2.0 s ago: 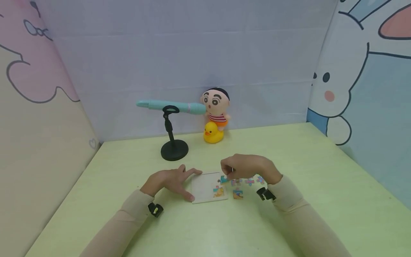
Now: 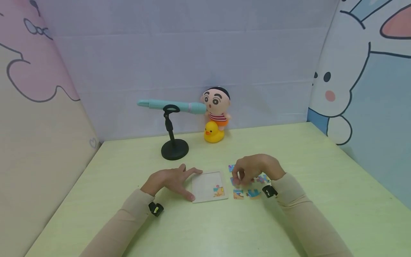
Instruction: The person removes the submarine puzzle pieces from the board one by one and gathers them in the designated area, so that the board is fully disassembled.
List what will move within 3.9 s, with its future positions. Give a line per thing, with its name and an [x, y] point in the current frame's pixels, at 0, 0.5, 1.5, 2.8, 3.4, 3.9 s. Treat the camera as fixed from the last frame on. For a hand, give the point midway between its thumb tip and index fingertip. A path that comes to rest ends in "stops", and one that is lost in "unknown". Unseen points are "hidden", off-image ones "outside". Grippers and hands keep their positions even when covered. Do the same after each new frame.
orange and blue corner puzzle piece: [219, 191] [219, 191] [218, 191] [232, 188] [256, 189] [272, 192]
right hand: [241, 185] [223, 189] [218, 190] [231, 182] [254, 182] [269, 185]

